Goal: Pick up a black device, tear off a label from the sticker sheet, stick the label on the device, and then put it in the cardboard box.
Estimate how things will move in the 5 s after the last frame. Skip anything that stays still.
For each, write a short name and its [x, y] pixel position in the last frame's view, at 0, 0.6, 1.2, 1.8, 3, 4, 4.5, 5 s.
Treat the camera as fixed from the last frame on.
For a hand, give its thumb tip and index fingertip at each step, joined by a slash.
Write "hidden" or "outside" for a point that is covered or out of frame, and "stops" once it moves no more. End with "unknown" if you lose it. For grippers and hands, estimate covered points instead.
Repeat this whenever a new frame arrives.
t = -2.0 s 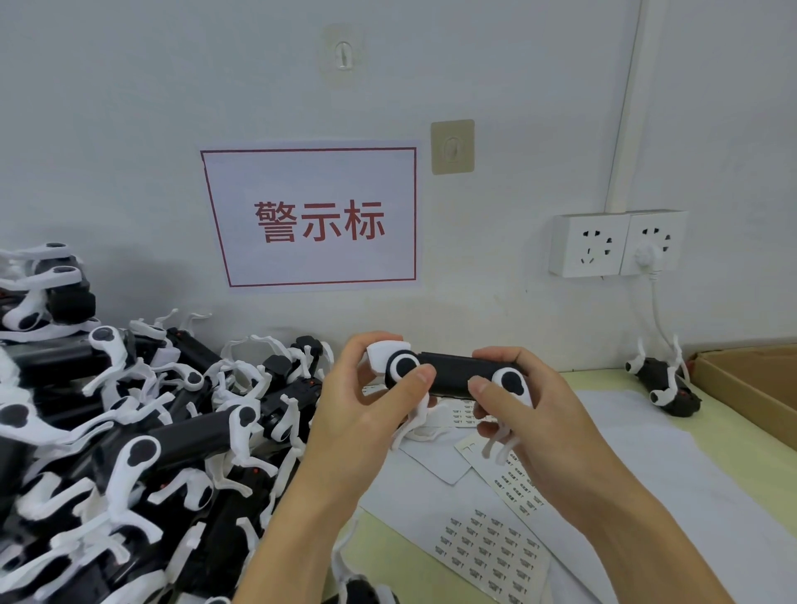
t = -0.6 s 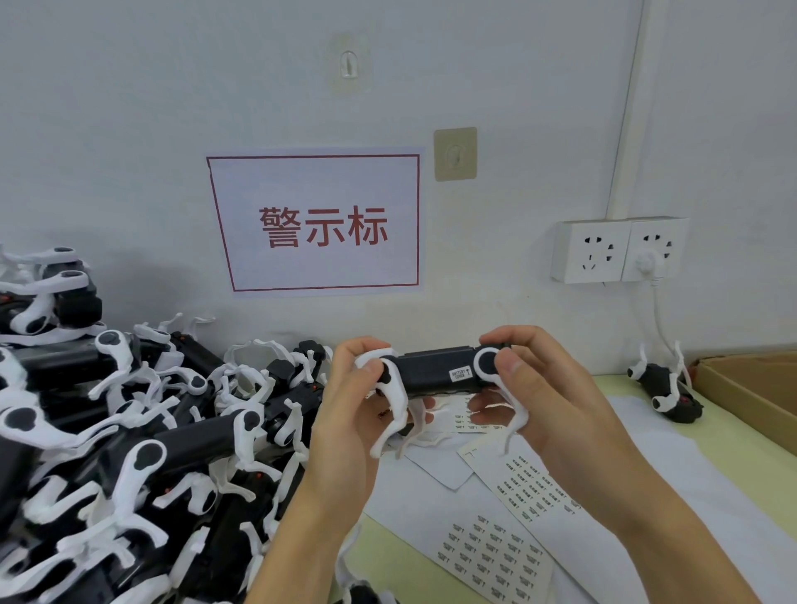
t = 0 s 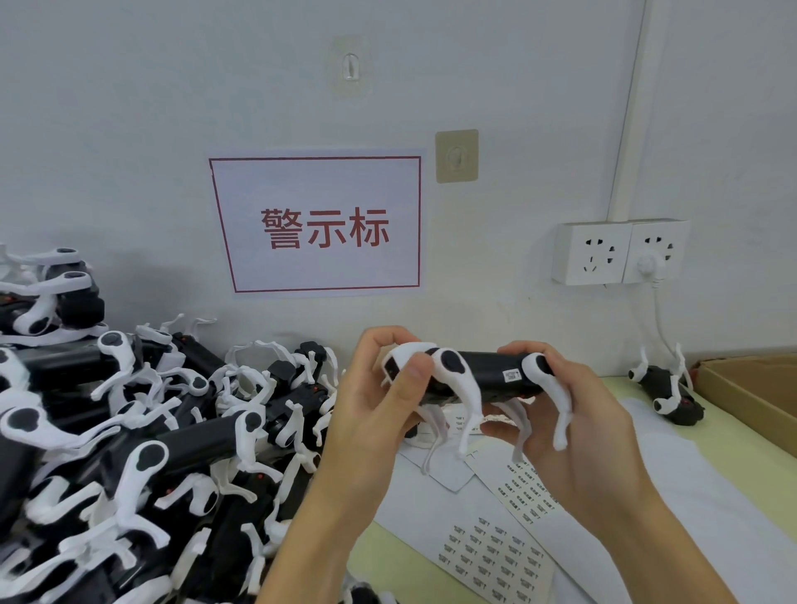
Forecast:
black robot dog toy with white legs: [479, 375] [470, 372] [533, 428] outside outside hidden hidden hidden
left hand: [435, 356]/[430, 353] [434, 364]/[437, 360] [526, 400]/[493, 367] [673, 544]/[704, 532] outside/[756, 527] outside/[795, 481] [669, 431]/[703, 440] [475, 522]/[464, 496]
right hand: [538, 361]/[493, 363] [530, 355]/[504, 354] [545, 434]/[527, 423] outside outside outside [748, 573]/outside [634, 489]/[622, 493]

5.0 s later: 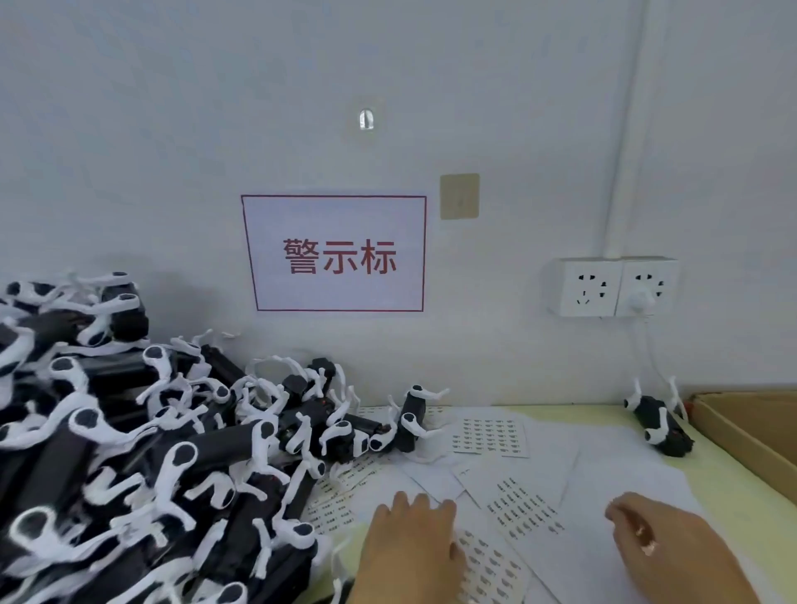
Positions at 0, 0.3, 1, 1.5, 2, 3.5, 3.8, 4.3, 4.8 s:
black robot dog toy with white legs: [411, 420] [411, 420] [439, 416] [459, 458] [410, 472] [389, 474] [392, 471] [381, 471] [381, 471]
partly used white sticker sheet: [538, 532] [538, 532] [538, 532] [538, 532] [538, 532] [548, 519] [502, 460] [450, 441] [436, 444]
left hand: [455, 532]/[448, 508] [418, 527]/[416, 499] [414, 523]/[405, 499] [446, 482]/[419, 408] [424, 478]/[424, 445] [405, 478]/[400, 438] [425, 463]/[412, 420] [457, 434]/[444, 396] [447, 429]/[437, 406]
right hand: [603, 511]/[591, 514] [444, 471]/[438, 443] [452, 432]/[441, 411] [504, 466]/[477, 455] [533, 463]/[523, 446] [539, 487]/[544, 470] [494, 421]/[494, 418] [447, 421]/[433, 407] [442, 424]/[433, 429]

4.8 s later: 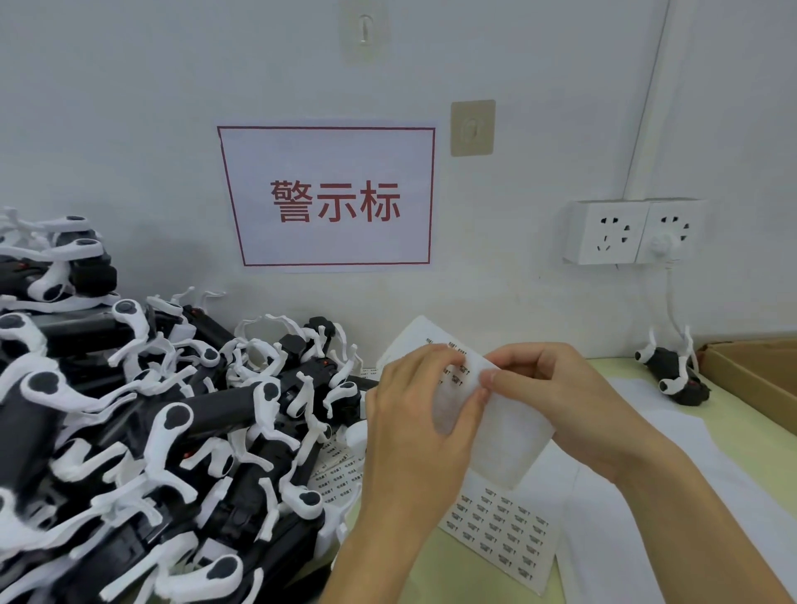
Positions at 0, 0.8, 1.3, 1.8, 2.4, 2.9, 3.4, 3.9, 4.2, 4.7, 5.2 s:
partly used white sticker sheet: [471, 399] [480, 397] [490, 393] [499, 403] [498, 407] [499, 409] [479, 393] [583, 449] [564, 475] stops
small white label: hidden hidden hidden hidden hidden [467, 378] [454, 374] [443, 371] [429, 368] [400, 359] [424, 354]
left hand: [485, 381]/[471, 357] [471, 377]/[468, 371] [470, 381]/[478, 378] [467, 384]/[473, 388] [477, 386]/[477, 391] [462, 383]/[475, 392] [446, 380]/[458, 386] [438, 375]/[448, 378] [425, 372]/[432, 381] [399, 366]/[414, 369] [416, 361]/[431, 342]
right hand: [476, 376]/[466, 382] [474, 372]/[468, 384] [479, 369]/[473, 383] [470, 377]/[463, 393] [471, 376]/[464, 392] [476, 382]/[473, 393] [493, 378]/[488, 392] [588, 423]/[607, 437] [518, 383]/[494, 381] [426, 389]/[374, 373] [449, 358]/[420, 355]

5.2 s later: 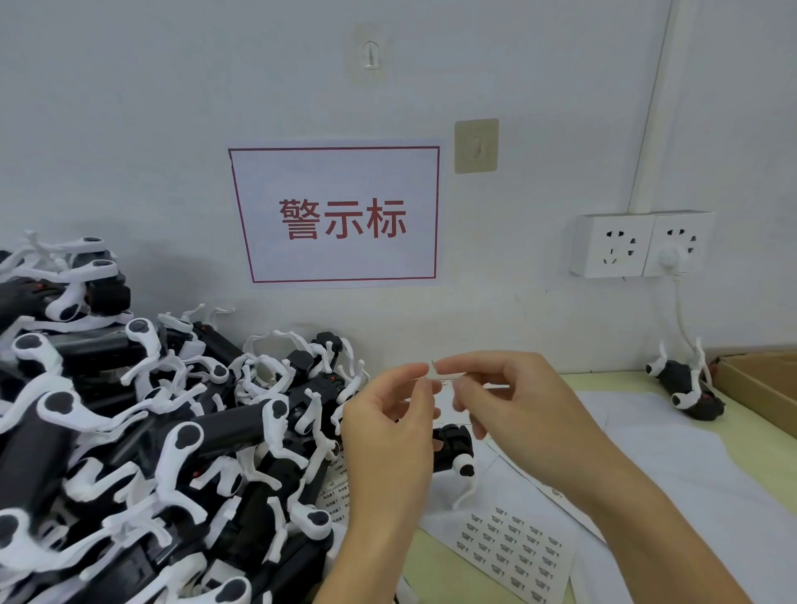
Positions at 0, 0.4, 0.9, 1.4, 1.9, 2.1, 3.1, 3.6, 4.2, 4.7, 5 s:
black robot dog toy with white legs: [431, 451] [431, 451] [431, 451] [431, 451] [425, 458] [438, 428] [457, 424] stops
small white label: [432, 371] [446, 378] [440, 375] [474, 366] [482, 373] [488, 368] [486, 384] [481, 403] [476, 405] stops
left hand: [424, 378]/[439, 360] [437, 377]/[451, 376] [433, 375]/[450, 375] [428, 417]/[431, 377] [436, 457]/[425, 433] [462, 433]/[441, 404] [478, 425]/[471, 350] [486, 424]/[477, 349] [488, 423]/[479, 350] [482, 416]/[474, 350] [483, 412]/[472, 350]
right hand: [457, 375]/[428, 373] [463, 374]/[445, 382] [446, 371]/[446, 381] [477, 363]/[478, 378] [483, 369]/[487, 383] [491, 366]/[490, 380] [484, 381]/[489, 393] [482, 392]/[490, 414] [479, 392]/[482, 411] [477, 389]/[480, 408] [475, 387]/[477, 403]

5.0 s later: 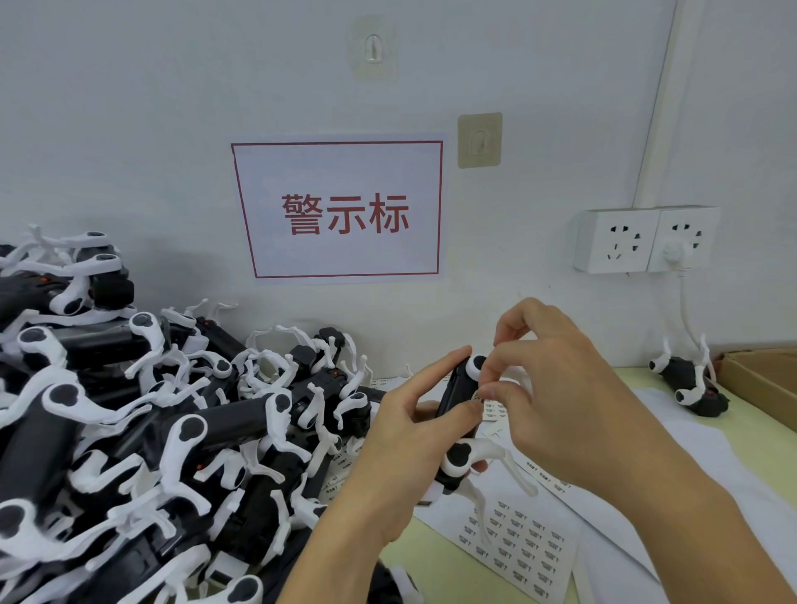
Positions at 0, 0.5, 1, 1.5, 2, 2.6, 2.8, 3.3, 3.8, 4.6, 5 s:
black robot dog toy with white legs: [460, 417] [456, 417] [452, 416] [447, 413] [455, 406] [459, 412] [456, 412] [447, 418] [447, 419] [440, 345] [446, 345]
small white label: [476, 396] [474, 394] [468, 393] [463, 391] [468, 390] [475, 389] [472, 390] hidden hidden [465, 340] [470, 348]
left hand: [486, 406]/[476, 345] [487, 399]/[476, 344] [477, 401]/[476, 346] [466, 399]/[468, 346] [484, 385]/[476, 334] [477, 403]/[479, 335] [464, 396]/[478, 337] [460, 398]/[475, 347] [459, 402]/[459, 336] [401, 349]/[405, 352] [404, 343]/[402, 336]
right hand: [479, 381]/[481, 397] [475, 387]/[477, 398] [471, 393]/[472, 396] [473, 385]/[477, 386] [466, 371]/[465, 330] [487, 392]/[458, 351] [478, 390]/[457, 357] [463, 390]/[441, 352] [464, 393]/[449, 353] [477, 334]/[482, 305] [474, 346]/[485, 311]

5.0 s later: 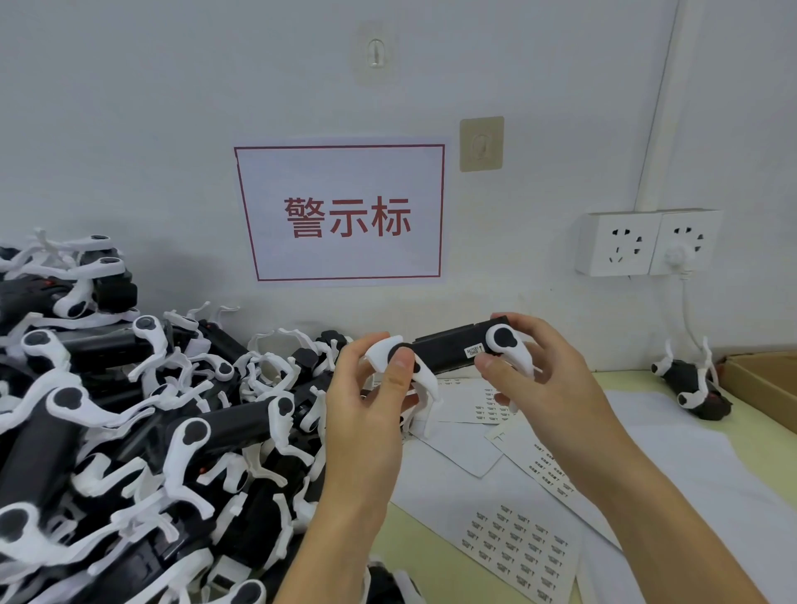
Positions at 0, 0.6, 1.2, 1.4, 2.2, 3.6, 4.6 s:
black robot dog toy with white legs: [450, 349] [457, 358] [466, 368] [467, 359] [423, 382] [427, 388] [432, 385]
small white label: [473, 351] [479, 352] [492, 356] [496, 358] hidden hidden [463, 387]
left hand: [408, 346]/[405, 339] [414, 349]/[407, 334] [451, 368]/[437, 329] [424, 356]/[410, 317] [449, 374]/[441, 363] [454, 384]/[460, 375] [457, 377]/[471, 365]
right hand: [477, 349]/[488, 315] [492, 348]/[475, 330] [492, 387]/[460, 368] [500, 372]/[478, 352] [454, 378]/[452, 350] [460, 392]/[457, 349] [466, 399]/[462, 351]

